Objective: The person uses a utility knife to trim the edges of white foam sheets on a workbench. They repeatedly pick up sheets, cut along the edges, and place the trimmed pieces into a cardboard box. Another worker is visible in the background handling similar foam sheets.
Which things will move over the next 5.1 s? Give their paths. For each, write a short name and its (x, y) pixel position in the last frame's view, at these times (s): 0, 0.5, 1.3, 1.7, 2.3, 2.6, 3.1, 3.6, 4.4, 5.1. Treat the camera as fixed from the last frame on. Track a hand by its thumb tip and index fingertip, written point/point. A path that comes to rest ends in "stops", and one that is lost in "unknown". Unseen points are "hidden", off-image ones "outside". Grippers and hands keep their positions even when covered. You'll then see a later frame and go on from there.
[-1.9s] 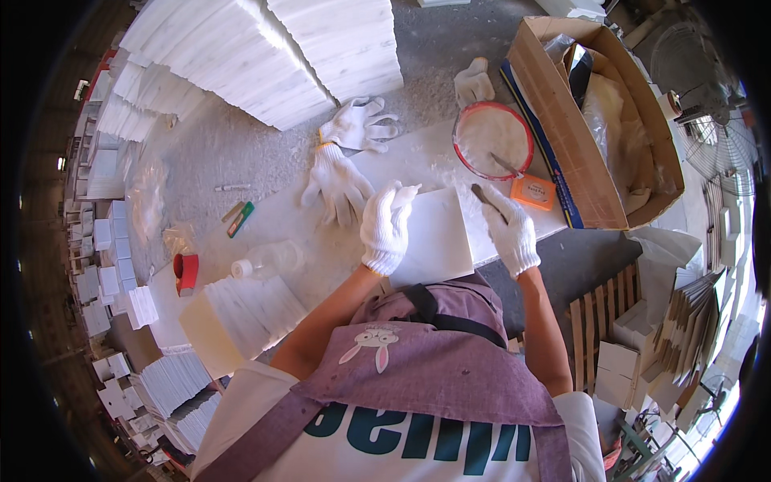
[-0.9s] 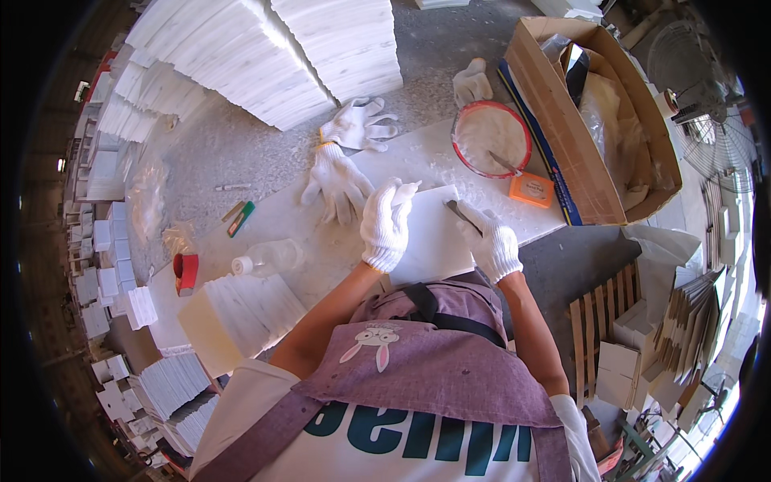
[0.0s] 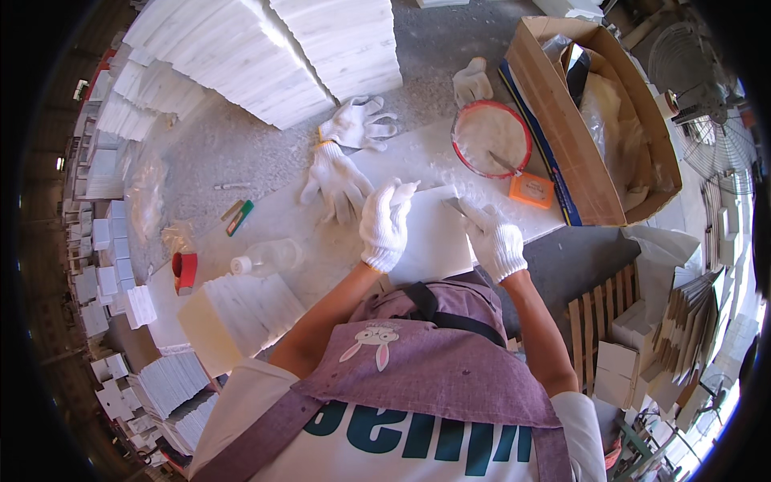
flat metal scraper blade: (457, 206) (455, 201) (478, 235) (479, 231) (479, 232) (480, 232) (481, 231) (492, 231) (492, 220) (508, 241)
small white glue bottle: (405, 192) (406, 191) hidden hidden hidden hidden hidden hidden hidden (369, 170)
left hand: (406, 202)/(394, 183) (403, 202)/(393, 183) (406, 204)/(408, 184) (406, 201)/(416, 184) (407, 204)/(419, 187) (409, 204)/(419, 187) (409, 203)/(418, 186) (391, 179)/(385, 168) (381, 169)/(373, 165) (359, 204)/(348, 186)
right hand: (469, 224)/(463, 204) (464, 219)/(459, 201) (483, 253)/(486, 234) (483, 250)/(487, 230) (483, 250)/(487, 232) (485, 251)/(489, 231) (484, 250)/(489, 230) (493, 245)/(498, 227) (496, 235)/(500, 213) (507, 259)/(502, 252)

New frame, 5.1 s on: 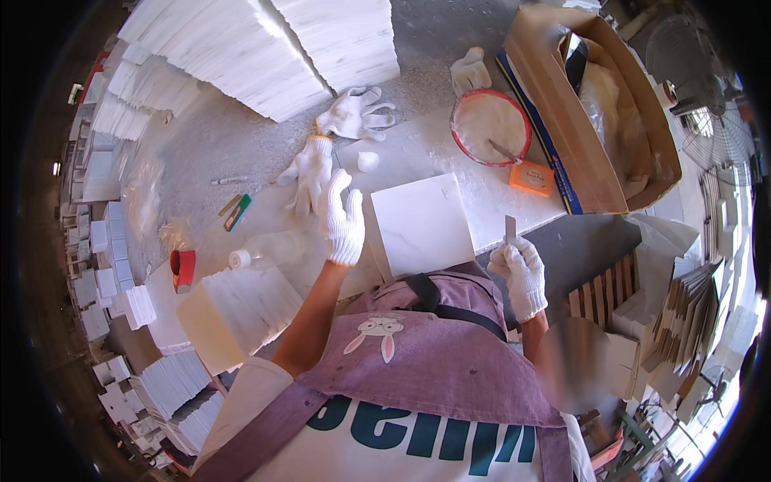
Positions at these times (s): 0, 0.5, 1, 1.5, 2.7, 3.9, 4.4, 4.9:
flat metal scraper blade: (511, 230) (503, 230) (489, 244) (477, 237) (464, 200) (453, 202) hidden hidden
left hand: (361, 193)/(349, 175) (452, 218)/(453, 168) (440, 210)/(437, 179) (415, 204)/(413, 179) (422, 223)/(423, 199) (424, 226)/(425, 205) stops
right hand: (510, 248)/(504, 241) (507, 251)/(500, 246) (496, 260)/(487, 259) (483, 256)/(476, 252) (467, 221)/(479, 201) (450, 216)/(467, 188) (449, 212)/(463, 184) (448, 208)/(462, 180)

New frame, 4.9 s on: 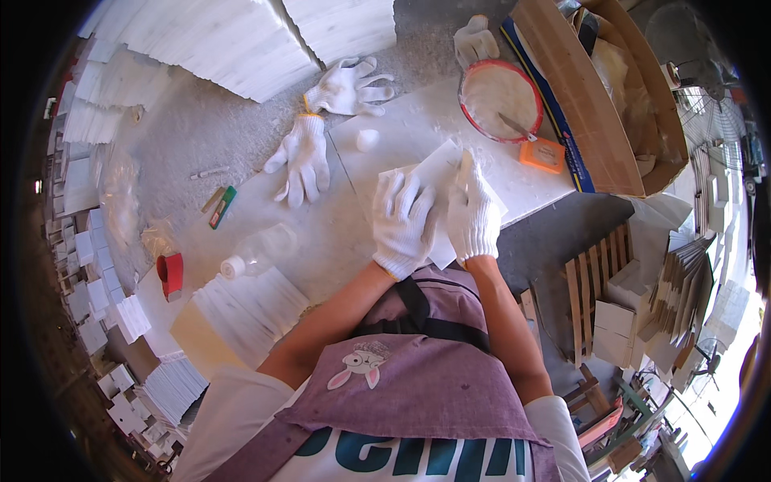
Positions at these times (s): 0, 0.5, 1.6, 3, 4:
flat metal scraper blade: hidden hidden (528, 216) (438, 142) (444, 162)
narrow metal filler blade: (514, 125) (514, 125) (514, 125) (513, 126) (462, 149)
left hand: (432, 211)/(431, 190) (433, 213)/(431, 194) (433, 207)/(431, 192) (441, 171)/(442, 172) (448, 172)/(448, 173)
right hand: (456, 189)/(469, 158) (456, 183)/(468, 154) (517, 237)/(519, 213) (531, 147)/(538, 133) (476, 166)/(471, 151)

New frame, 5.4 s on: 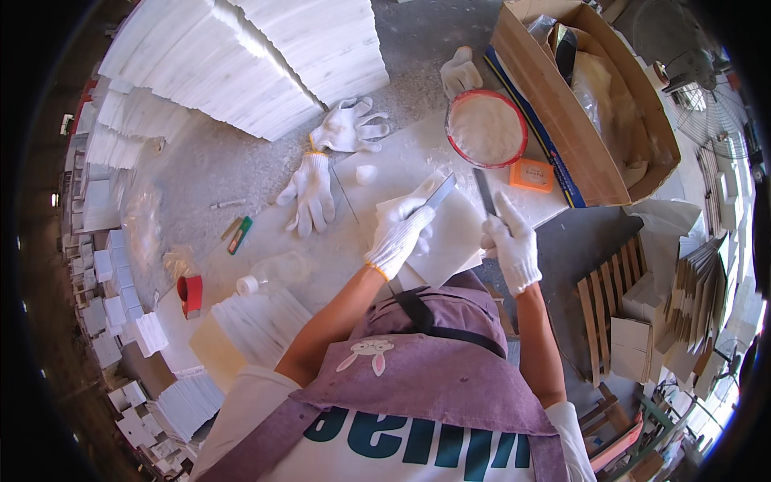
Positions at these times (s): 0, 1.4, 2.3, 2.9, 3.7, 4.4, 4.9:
flat metal scraper blade: (441, 192) (431, 206) (420, 217) (435, 202) (432, 203) (431, 182) (433, 184)
narrow metal filler blade: (484, 192) (443, 209) (432, 198) (445, 209) (442, 192) (434, 180) (433, 169)
left hand: (430, 211)/(432, 209) (417, 222)/(418, 220) (405, 231)/(408, 228) (416, 229)/(425, 214) (414, 228)/(424, 213) (408, 214)/(420, 195) (415, 218)/(426, 201)
right hand: (492, 221)/(494, 199) (468, 226)/(458, 212) (462, 218)/(451, 208) (463, 226)/(453, 213) (467, 213)/(459, 199) (459, 198)/(450, 186) (458, 192)/(451, 179)

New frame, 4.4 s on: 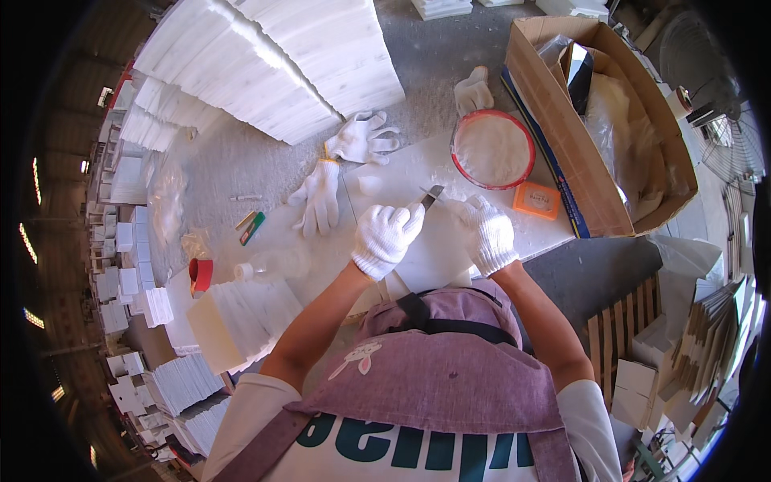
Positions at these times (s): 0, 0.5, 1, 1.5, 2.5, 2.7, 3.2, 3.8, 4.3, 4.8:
narrow metal filler blade: (435, 196) (436, 186) (434, 183) (436, 181) (432, 188) (434, 179) (425, 183) (430, 177) (461, 204) (435, 199)
left hand: (406, 227)/(419, 210) (413, 232)/(425, 217) (414, 231)/(422, 215) (416, 228)/(423, 214) (420, 224)/(423, 214) (416, 228)/(422, 214) (418, 226)/(422, 218) (419, 226)/(426, 214) (430, 235)/(433, 227) (434, 237)/(436, 227)
right hand: (457, 217)/(451, 203) (460, 211)/(454, 197) (455, 211)/(452, 194) (457, 211)/(455, 193) (458, 198)/(455, 189) (453, 192)/(451, 184) (450, 196)/(448, 190) (452, 194)/(447, 181) (479, 217)/(474, 208) (465, 218)/(457, 204)

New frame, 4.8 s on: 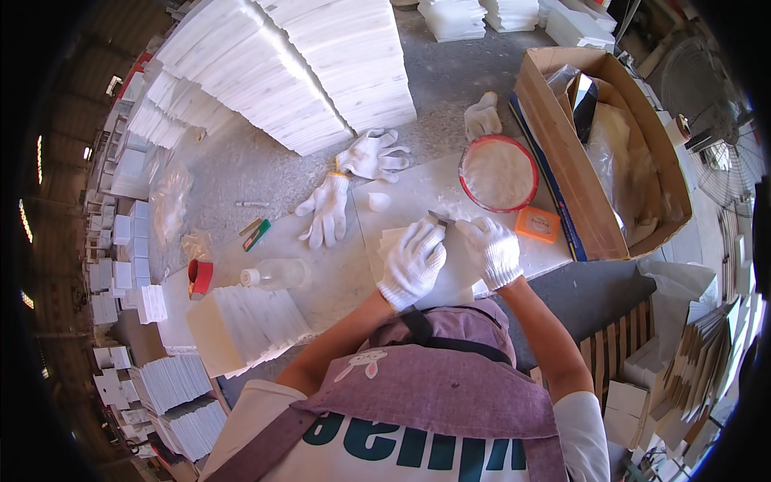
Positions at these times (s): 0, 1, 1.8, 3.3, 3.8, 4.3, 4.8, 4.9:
flat metal scraper blade: (440, 225) (440, 224) (430, 204) (540, 273) (532, 265) (524, 262) (500, 256) (499, 257)
narrow metal filler blade: (441, 218) (441, 217) (493, 203) (513, 189) stops
left hand: (438, 255)/(441, 246) (437, 255)/(441, 248) (410, 222)/(406, 213) (438, 259)/(433, 226) (441, 283)/(447, 260) (457, 251)/(455, 226) (405, 281)/(397, 252) (406, 278)/(398, 248)
right hand: (468, 238)/(462, 224) (469, 236)/(461, 225) (506, 224)/(507, 208) (535, 279)/(526, 269) (528, 279)/(516, 277) (516, 279)/(506, 271) (498, 275)/(491, 267) (496, 278)/(489, 270)

